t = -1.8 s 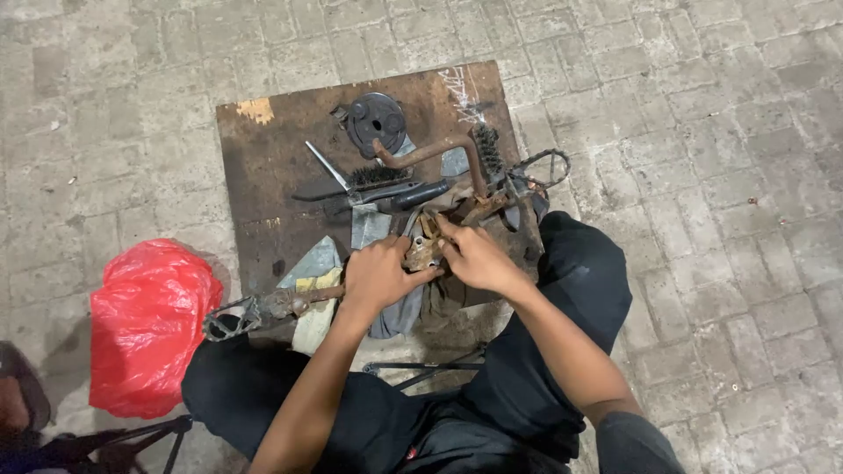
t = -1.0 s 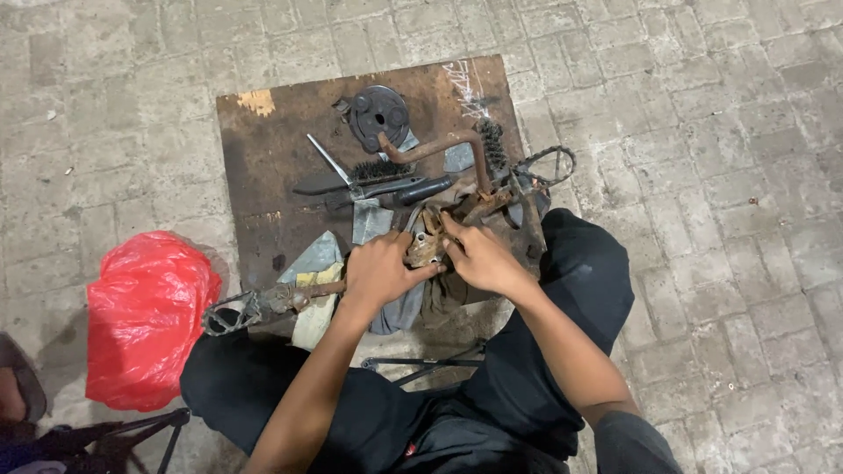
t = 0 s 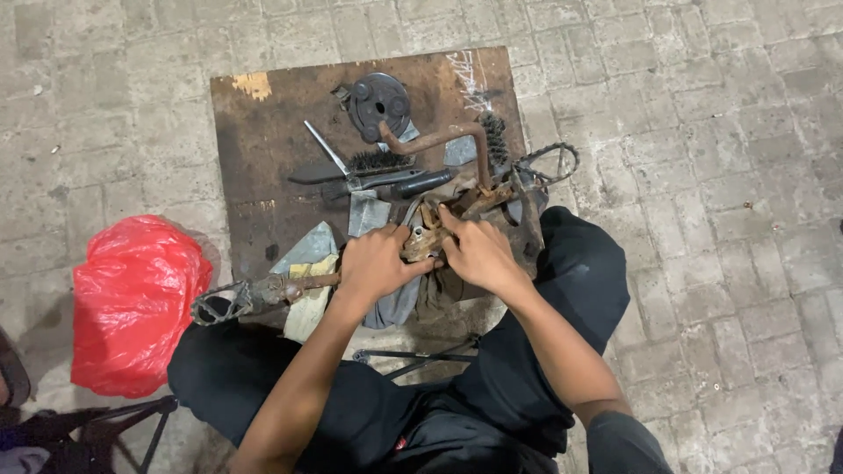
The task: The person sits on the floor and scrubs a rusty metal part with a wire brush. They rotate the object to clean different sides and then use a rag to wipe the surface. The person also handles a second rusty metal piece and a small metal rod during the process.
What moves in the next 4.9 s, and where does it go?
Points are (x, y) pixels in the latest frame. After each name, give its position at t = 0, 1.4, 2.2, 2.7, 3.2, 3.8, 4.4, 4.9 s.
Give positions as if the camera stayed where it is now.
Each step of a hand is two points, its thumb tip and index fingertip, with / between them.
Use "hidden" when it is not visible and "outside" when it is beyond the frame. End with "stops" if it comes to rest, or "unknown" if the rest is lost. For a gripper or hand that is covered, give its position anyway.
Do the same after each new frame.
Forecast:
right hand: (452, 237)/(446, 210) (449, 235)/(442, 209) (477, 219)/(456, 199) (465, 227)/(450, 207) (455, 234)/(442, 214) (466, 233)/(451, 215) (465, 223)/(447, 207) (475, 227)/(460, 210)

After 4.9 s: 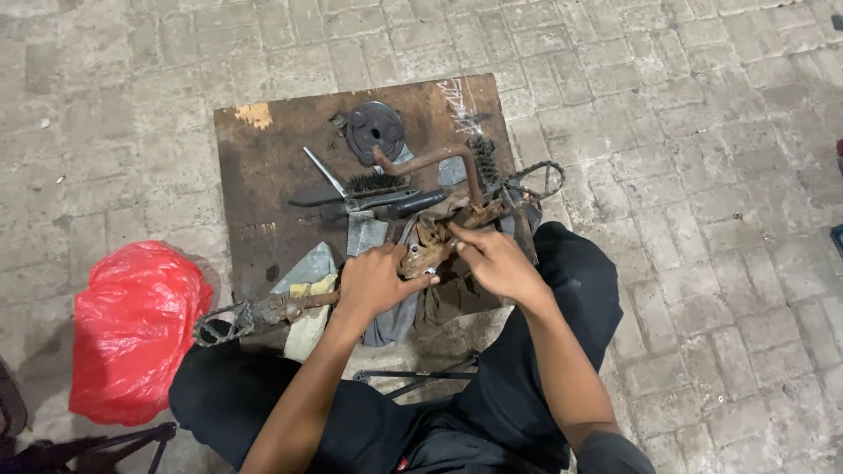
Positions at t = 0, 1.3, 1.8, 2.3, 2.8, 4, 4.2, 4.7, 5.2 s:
small brown piece of sandpaper: (449, 225) (432, 224) (441, 222) (443, 226) (434, 224) (446, 218) (431, 224) (443, 221) (438, 224)
right hand: (470, 245)/(454, 228) (448, 244)/(430, 226) (462, 242)/(446, 223) (461, 248)/(444, 229) (452, 246)/(436, 225) (473, 242)/(450, 218) (453, 246)/(434, 225) (463, 246)/(444, 221) (454, 250)/(437, 224)

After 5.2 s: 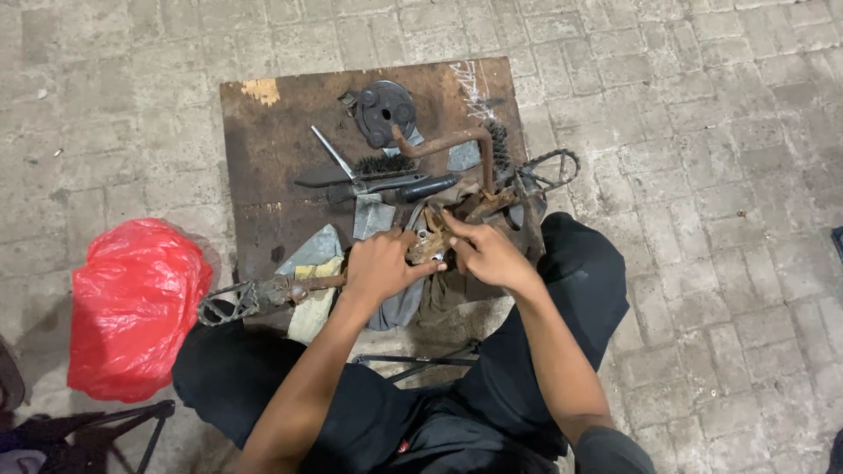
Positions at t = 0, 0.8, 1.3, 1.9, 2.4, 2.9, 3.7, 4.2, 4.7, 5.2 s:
small brown piece of sandpaper: (444, 213) (439, 211) (439, 208) (439, 207) (445, 208) (486, 215) (487, 209) (486, 208) (495, 202) (513, 206)
right hand: (459, 240)/(442, 214) (456, 236)/(440, 212) (455, 237)/(444, 213) (452, 234)/(440, 209) (455, 235)/(447, 210) (504, 243)/(487, 217) (491, 224)/(481, 214) (489, 220)/(483, 212) (498, 223)/(494, 207) (518, 220)/(521, 202)

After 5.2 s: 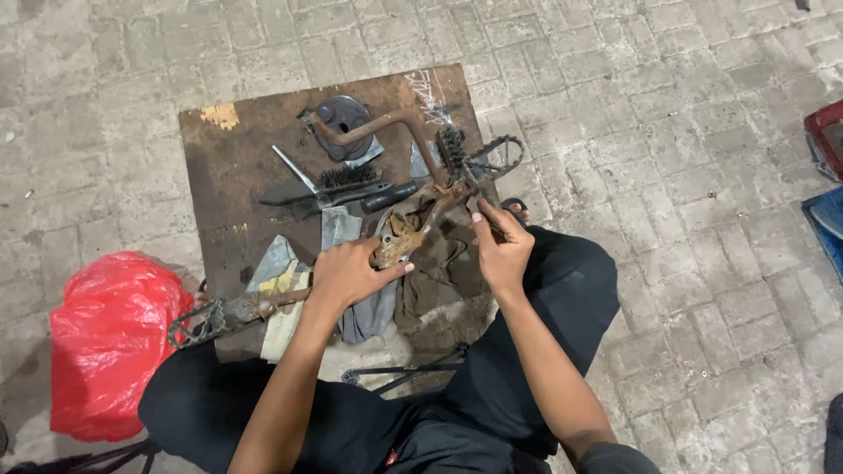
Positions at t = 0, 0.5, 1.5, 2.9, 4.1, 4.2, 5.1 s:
right hand: (481, 218)/(483, 200) (464, 201)/(465, 188) (472, 198)/(468, 197) (478, 194)/(476, 198) (467, 194)/(465, 200) (476, 191)/(473, 196) (476, 195)/(473, 210)

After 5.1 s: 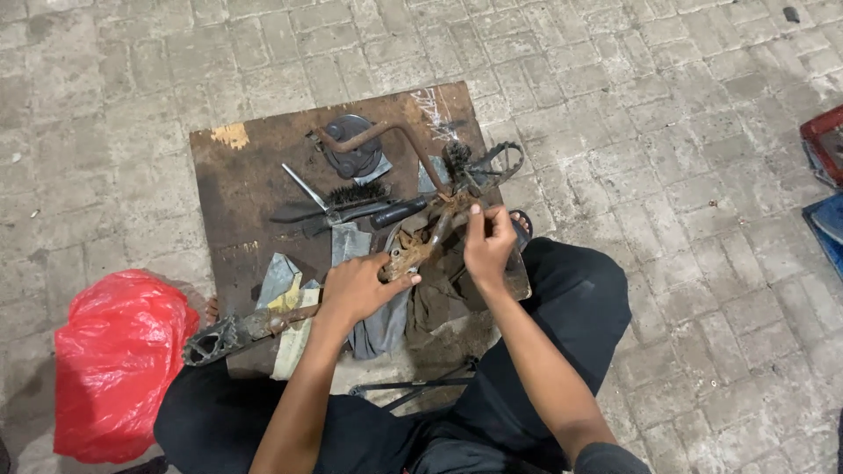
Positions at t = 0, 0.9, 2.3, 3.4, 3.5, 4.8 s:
small brown piece of sandpaper: (476, 205) (479, 206) (477, 200) (457, 205) (454, 206) (442, 210)
right hand: (482, 208)/(478, 223) (485, 208)/(478, 224) (483, 198)/(479, 212) (465, 205)/(457, 202) (463, 209)/(457, 204) (447, 219)/(440, 213)

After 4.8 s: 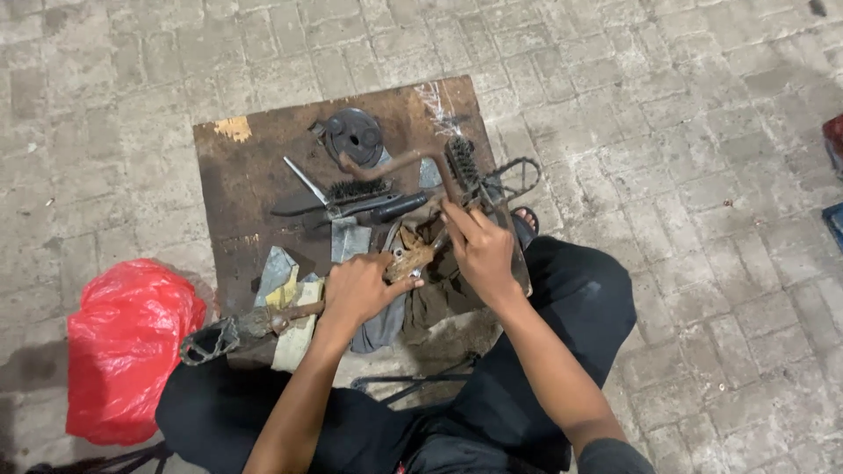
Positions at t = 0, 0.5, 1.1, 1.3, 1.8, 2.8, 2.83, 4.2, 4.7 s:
small brown piece of sandpaper: (444, 204) (437, 198) (459, 223) (456, 221) (449, 208) (465, 231) (463, 235) (445, 265) (470, 266)
right hand: (449, 214)/(443, 208) (445, 209)/(439, 202) (462, 233)/(457, 222) (460, 232)/(454, 217) (453, 218)/(446, 204) (476, 230)/(464, 230) (471, 238)/(461, 238) (456, 282)/(437, 272) (483, 272)/(469, 270)

